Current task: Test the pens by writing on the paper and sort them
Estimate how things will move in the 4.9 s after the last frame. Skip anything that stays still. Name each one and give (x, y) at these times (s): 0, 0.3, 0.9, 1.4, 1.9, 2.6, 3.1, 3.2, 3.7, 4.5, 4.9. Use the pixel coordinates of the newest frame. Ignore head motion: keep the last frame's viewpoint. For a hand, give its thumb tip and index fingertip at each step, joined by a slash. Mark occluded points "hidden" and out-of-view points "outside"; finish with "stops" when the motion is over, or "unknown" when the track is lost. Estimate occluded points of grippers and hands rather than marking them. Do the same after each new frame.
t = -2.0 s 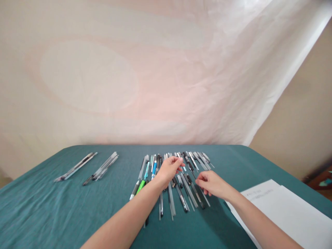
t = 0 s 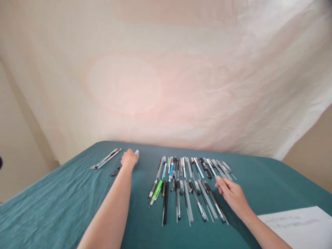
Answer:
clear pen barrel: (133, 158) (133, 157) (137, 149) (208, 190) (216, 217) (211, 215) (213, 215) (213, 215) (212, 213) (212, 212) (209, 203)
left hand: (138, 157)/(133, 152) (139, 156)/(134, 154) (145, 140)/(145, 142) (218, 178)/(221, 190) (219, 189)/(218, 198) (215, 187)/(215, 195) (218, 186)/(220, 195) (216, 185)/(219, 194) (210, 184)/(211, 190) (211, 183)/(212, 190) (203, 176)/(206, 180)
right hand: (219, 179)/(218, 189) (218, 179)/(218, 189) (218, 180)/(217, 189) (226, 179)/(220, 186) (215, 184)/(214, 189) (213, 183)/(217, 193) (215, 179)/(217, 189) (219, 175)/(217, 184) (215, 183)/(215, 184) (217, 184)/(214, 181) (214, 180)/(212, 185)

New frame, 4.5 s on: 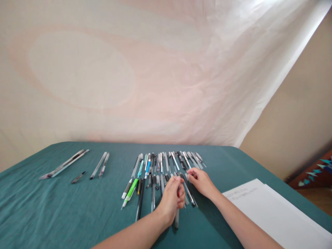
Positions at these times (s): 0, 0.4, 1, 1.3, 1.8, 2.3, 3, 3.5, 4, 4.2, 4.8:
clear pen barrel: (178, 204) (176, 196) (167, 174) (169, 165) stops
left hand: (181, 176)/(183, 182) (175, 170)/(178, 173) (160, 156)/(161, 156) (167, 162)/(170, 161) (169, 165)/(170, 164) stops
right hand: (189, 176)/(187, 174) (186, 173)/(184, 177) (176, 185)/(175, 192) (184, 172)/(182, 179) (188, 169)/(186, 179) (188, 170)/(186, 178) (186, 171)/(183, 177) (185, 172)/(183, 175) (186, 171)/(183, 177) (184, 173)/(183, 177) (184, 174)/(183, 174)

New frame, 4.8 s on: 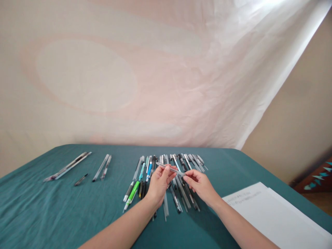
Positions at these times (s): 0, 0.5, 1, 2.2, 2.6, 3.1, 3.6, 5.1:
clear pen barrel: (171, 169) (170, 168) (170, 169) (165, 165) (160, 164) (161, 165) (163, 166) (164, 167)
thin ink refill: hidden hidden hidden (182, 176) (199, 182) (199, 189) (197, 192) (198, 197)
left hand: (169, 167)/(171, 167) (168, 167)/(170, 167) (169, 166)/(170, 167) (165, 163)/(166, 165) (157, 160)/(159, 162) (160, 161)/(161, 164) (162, 162)/(163, 164) (163, 164)/(165, 165)
right hand: (185, 176)/(184, 177) (185, 176)/(184, 177) (185, 177)/(184, 176) (194, 183)/(195, 188) (217, 191)/(218, 196) (216, 203)/(221, 209) (200, 193)/(201, 194) (196, 186)/(195, 184)

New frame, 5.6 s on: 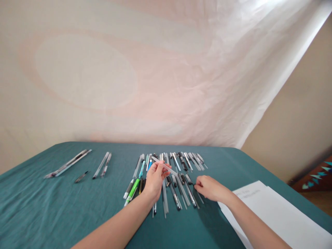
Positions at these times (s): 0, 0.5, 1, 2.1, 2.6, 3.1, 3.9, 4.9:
clear pen barrel: (164, 166) (169, 170) (181, 177) (198, 188) (199, 191) stops
clear gel pen with dark grip: (106, 165) (106, 165) (106, 165) (106, 165) (106, 165) (106, 165) (107, 165) (192, 197)
left hand: (164, 162)/(165, 164) (168, 164)/(172, 166) (182, 174)/(185, 177) (174, 169)/(176, 169) (152, 159)/(154, 157) (110, 166)/(110, 161) (110, 164)/(110, 159) (199, 188)/(199, 191)
right hand: (197, 186)/(200, 192) (196, 182)/(198, 187) (183, 180)/(183, 181) (198, 189)/(201, 192) (197, 179)/(203, 186) (197, 175)/(204, 182) (205, 178)/(208, 187) (210, 176)/(207, 180)

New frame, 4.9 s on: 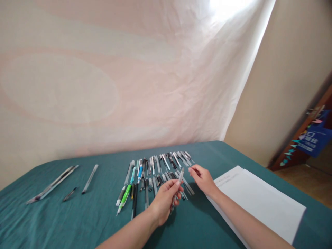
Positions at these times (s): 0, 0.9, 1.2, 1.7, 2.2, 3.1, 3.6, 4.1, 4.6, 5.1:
clear gel pen with dark grip: (177, 190) (176, 193) (177, 192) (177, 192) (178, 186) (176, 183) (176, 184) (169, 178) (175, 177) (177, 184)
left hand: (181, 181)/(183, 184) (180, 188)/(181, 193) (179, 188)/(182, 194) (178, 188)/(183, 192) (180, 189)/(181, 191) (174, 184)/(176, 190) (173, 181)/(178, 193) (169, 175)/(176, 178) (172, 177)/(176, 171) (164, 171)/(171, 167)
right hand: (191, 169)/(190, 174) (184, 174)/(186, 181) (184, 174)/(187, 181) (184, 174)/(188, 181) (187, 169)/(189, 177) (186, 171)/(192, 187) (187, 173)/(193, 188) (178, 179)/(176, 182) (177, 180)/(174, 188) (180, 185)/(172, 196)

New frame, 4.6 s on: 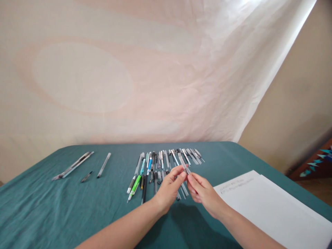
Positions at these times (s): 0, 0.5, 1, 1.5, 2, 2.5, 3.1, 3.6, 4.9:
clear gel pen with dark grip: (188, 173) (189, 180) (186, 171) (188, 163) (188, 167) (188, 168) (184, 168) (185, 168) (187, 170)
clear pen cap: hidden hidden hidden hidden hidden (176, 158) (169, 156) (162, 151) (173, 159)
left hand: (185, 172)/(188, 166) (177, 166)/(184, 162) (177, 158)/(180, 156) (177, 151)/(179, 149) (176, 154)/(177, 154) (175, 155)/(175, 157) (171, 152)/(170, 156) (159, 145)/(160, 149) (175, 155)/(175, 157)
right hand: (190, 176)/(186, 184) (192, 181)/(184, 191) (189, 171)/(187, 180) (190, 161)/(186, 169) (187, 167)/(186, 172) (185, 170)/(187, 172) (184, 172)/(186, 173) (188, 166)/(184, 171) (188, 166)/(187, 171)

